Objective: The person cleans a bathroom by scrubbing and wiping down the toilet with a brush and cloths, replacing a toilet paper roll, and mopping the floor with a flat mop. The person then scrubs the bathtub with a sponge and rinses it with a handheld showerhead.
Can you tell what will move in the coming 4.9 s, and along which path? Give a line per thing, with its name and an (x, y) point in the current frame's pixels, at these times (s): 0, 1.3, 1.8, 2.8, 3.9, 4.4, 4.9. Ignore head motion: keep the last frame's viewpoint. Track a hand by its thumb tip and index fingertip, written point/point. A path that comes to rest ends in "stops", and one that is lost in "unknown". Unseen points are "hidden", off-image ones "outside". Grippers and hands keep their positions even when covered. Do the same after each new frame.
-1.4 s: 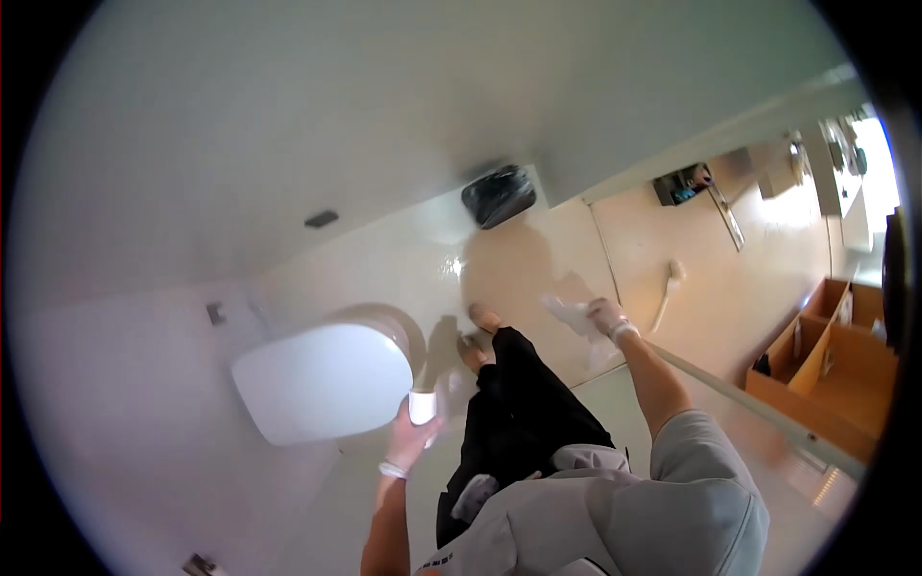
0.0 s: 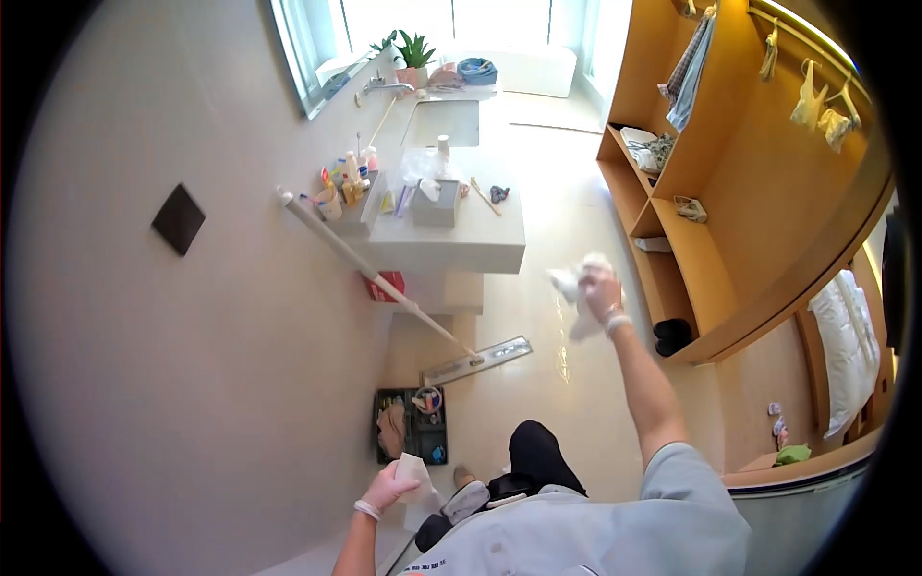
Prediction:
white paper roll: (413, 475) (606, 399) (669, 410) (708, 420) (641, 432) (648, 448) (626, 481)
white paper towel sheets: (576, 279) (572, 367) (581, 377) (602, 401) (602, 454) (579, 441) (598, 432)
ribbed glass door: (800, 518) (800, 518) (800, 518) (800, 518) (800, 518) (800, 518) (743, 558)
left hand: (418, 483)/(413, 467) (628, 403)/(587, 408) (687, 400)/(658, 424) (704, 419)/(696, 415) (637, 414)/(621, 422) (637, 432)/(622, 442) (627, 483)/(617, 480)
right hand: (585, 282)/(581, 285) (600, 388)/(601, 392) (658, 400)/(654, 397) (643, 387)/(640, 388) (604, 433)/(597, 444) (579, 426)/(572, 444) (586, 426)/(583, 431)

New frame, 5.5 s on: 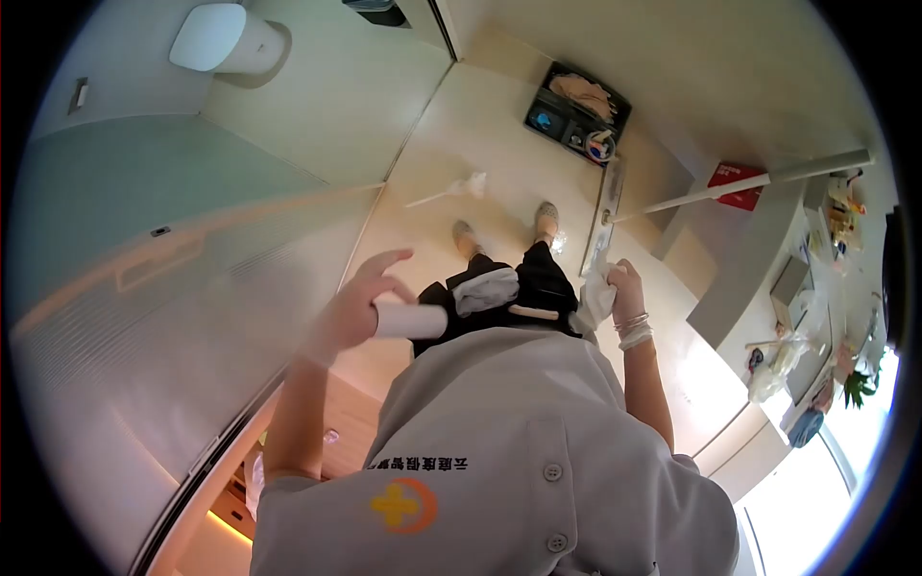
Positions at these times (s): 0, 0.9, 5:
white paper towel sheets: (594, 301) (631, 258) hidden
flat mop: (602, 220) (602, 220) (414, 285)
white toilet brush: (451, 192) (451, 192) (542, 349)
ribbed glass door: (180, 360) (204, 321) (295, 256)
left hand: (404, 302)/(416, 299) (418, 314)/(417, 298) (211, 295)/(215, 292)
right hand: (611, 275)/(612, 274) (641, 256)/(643, 252) (555, 357)/(549, 358)

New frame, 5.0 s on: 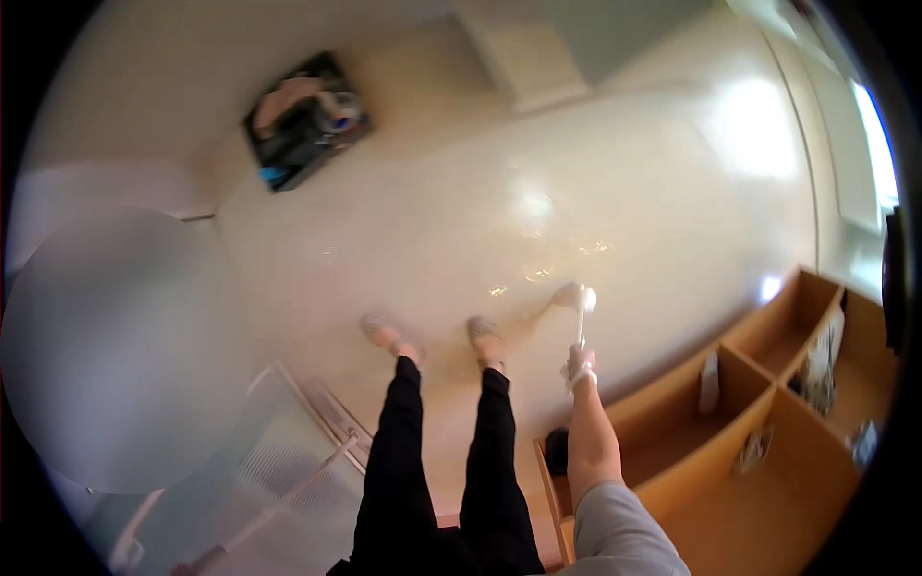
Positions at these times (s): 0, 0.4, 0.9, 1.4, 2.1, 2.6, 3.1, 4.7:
flat mop: (346, 431) (295, 436) (194, 406) (100, 351) (60, 437) (135, 467) (141, 442) (85, 340)
white toilet brush: (583, 320) (356, 249) (315, 166) (269, 155) hidden hidden hidden hidden
left hand: (162, 566)/(170, 563) (151, 547)/(160, 547) (130, 508)/(138, 509) (65, 456)/(67, 459) unknown
right hand: (570, 346)/(568, 353) (374, 290)/(380, 290) (329, 186)/(335, 180) (291, 155)/(299, 151) (121, 462)/(121, 461) (177, 454)/(179, 455) (161, 435)/(162, 434) (115, 341)/(116, 341)

